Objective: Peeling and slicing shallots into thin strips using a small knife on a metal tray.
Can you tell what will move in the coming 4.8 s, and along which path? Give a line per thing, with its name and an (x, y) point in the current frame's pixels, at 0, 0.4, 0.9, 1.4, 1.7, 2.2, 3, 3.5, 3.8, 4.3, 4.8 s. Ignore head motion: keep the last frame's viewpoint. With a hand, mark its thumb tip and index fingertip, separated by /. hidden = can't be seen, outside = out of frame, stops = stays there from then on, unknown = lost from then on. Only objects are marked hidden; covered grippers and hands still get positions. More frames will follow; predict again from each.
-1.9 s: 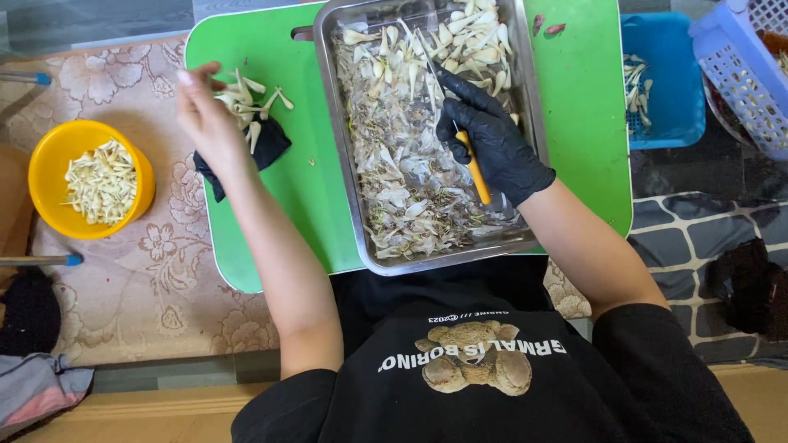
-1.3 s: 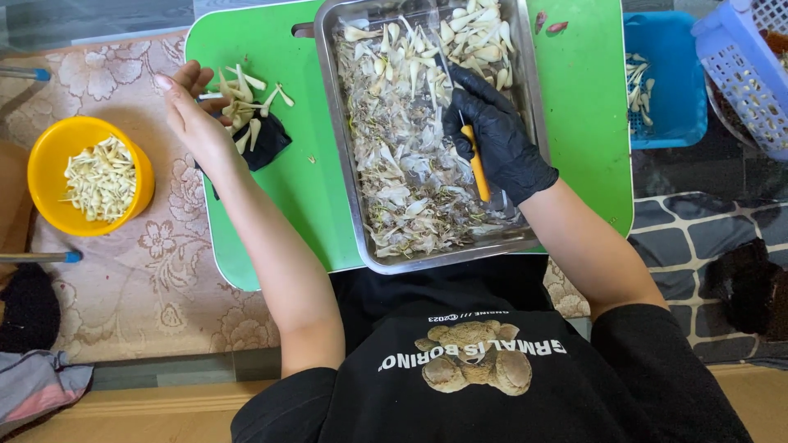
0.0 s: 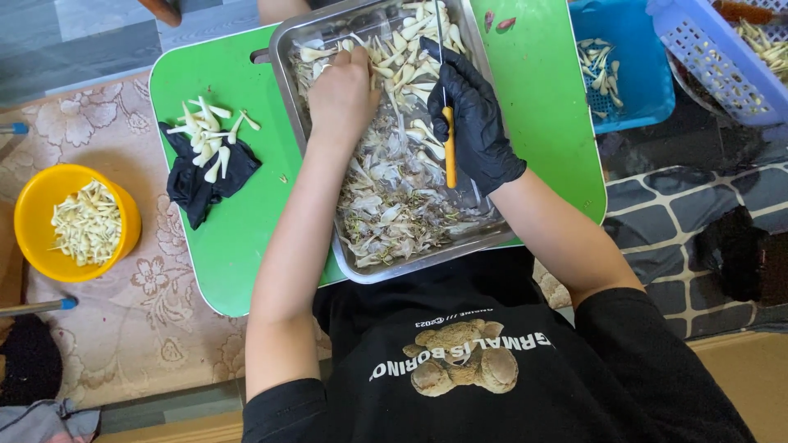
small knife with orange handle: (446, 101) (434, 105) (408, 142) (396, 144) (396, 145) (398, 146) (410, 145) (399, 148) (401, 150) (408, 153) (408, 149)
small white shallot: hidden (363, 70) (358, 110) (354, 119) hidden hidden (356, 113) (355, 117) (355, 116) (357, 112) (339, 111)
left hand: (370, 79)/(357, 65) (358, 78)/(355, 64) (373, 123)/(350, 107) (356, 119)/(356, 118) (356, 122)/(358, 123) (363, 124)/(360, 131) (362, 123)/(359, 104) (357, 124)/(360, 118) (357, 122)/(357, 115) (358, 117)/(359, 109) (342, 114)/(331, 102)
right hand: (445, 71)/(427, 46) (429, 85)/(411, 58) (397, 128)/(377, 98) (389, 140)/(367, 99) (386, 141)/(366, 98) (392, 140)/(374, 107) (398, 130)/(379, 97) (389, 144)/(366, 100) (390, 146)/(366, 99) (394, 138)/(370, 105) (394, 142)/(369, 95)

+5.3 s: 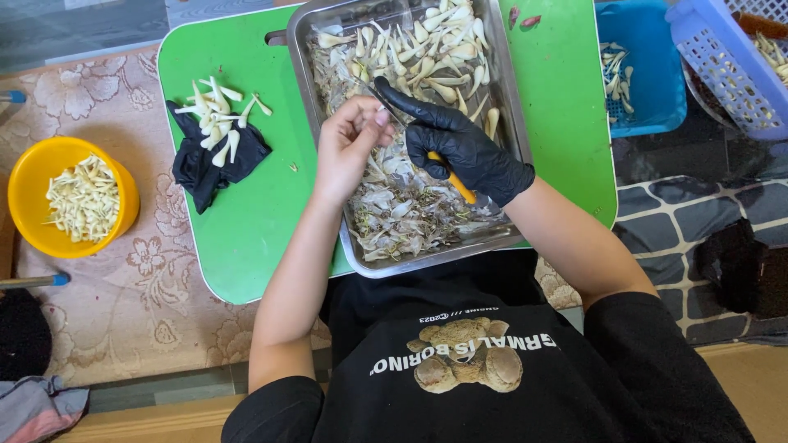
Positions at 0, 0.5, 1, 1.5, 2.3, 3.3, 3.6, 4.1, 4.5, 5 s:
small white shallot: (380, 112) (368, 125) (353, 113) (355, 112) (391, 128) (371, 112) (374, 104) (376, 95) (378, 101) (381, 106)
left hand: (382, 116)/(385, 109) (385, 119)/(393, 121) (342, 96)/(361, 101) (342, 98)/(353, 100) (374, 118)/(372, 106) (359, 108)/(360, 89) (364, 111)/(362, 86) (381, 122)/(369, 113) (385, 121)/(369, 107) (383, 121)/(371, 104)

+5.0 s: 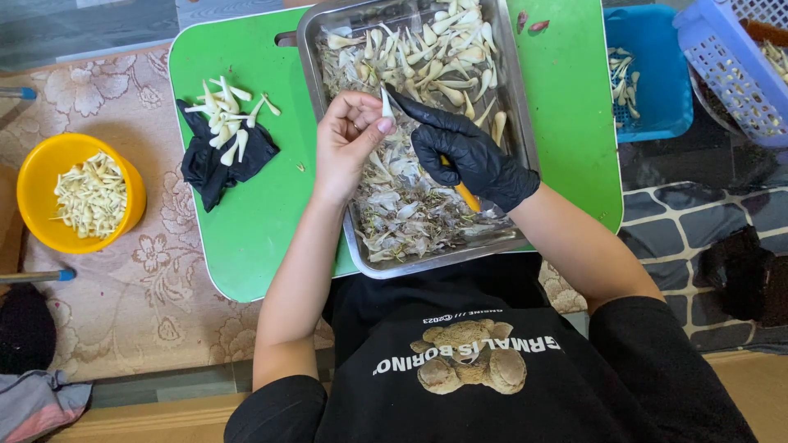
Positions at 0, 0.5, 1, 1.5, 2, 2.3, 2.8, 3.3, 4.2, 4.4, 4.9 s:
small knife with orange handle: (433, 150) (434, 149) (433, 152) (444, 139) (444, 134) (434, 126) (440, 120) (468, 95) (448, 111) (427, 131) (421, 145)
small white shallot: (387, 106) (386, 106) (390, 110) (390, 107) (387, 114) (216, 78) hidden hidden hidden hidden hidden
small white shallot: hidden hidden hidden hidden hidden hidden hidden hidden (398, 49) (384, 97) (375, 116)
left hand: (388, 121)/(376, 104) (386, 119)/(378, 103) (383, 119)/(380, 101) (384, 118)/(385, 95) (371, 113)/(386, 103) (219, 86)/(219, 76) (189, 100)/(198, 92) (309, 85)/(320, 58) (402, 62)/(400, 51) (387, 100)/(379, 98) (381, 118)/(375, 118)
right hand: (426, 135)/(401, 101) (425, 135)/(402, 100) (419, 138)/(400, 99) (427, 122)/(410, 81) (428, 118)/(411, 69) (427, 118)/(413, 83) (436, 109)/(423, 78) (467, 76)/(456, 40) (440, 97)/(432, 49) (418, 125)/(408, 71) (412, 136)/(391, 93)

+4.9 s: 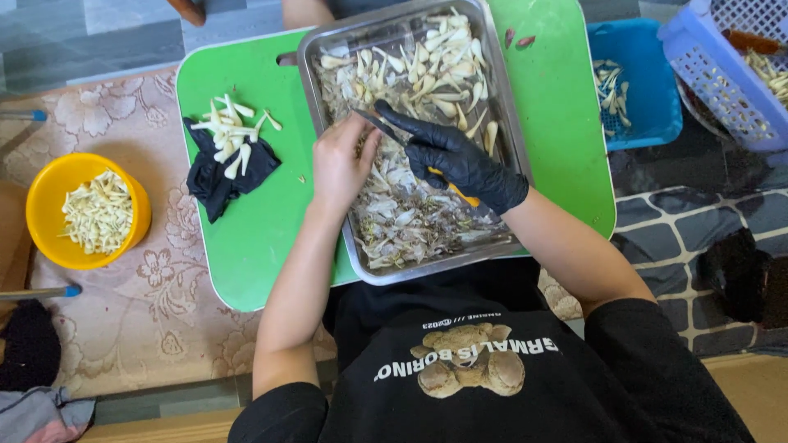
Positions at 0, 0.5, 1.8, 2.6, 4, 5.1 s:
left hand: (378, 131)/(372, 131) (379, 132)/(375, 125) (385, 135)/(378, 134) (383, 136)/(377, 136) (377, 135)/(381, 151) (377, 132)/(377, 120)

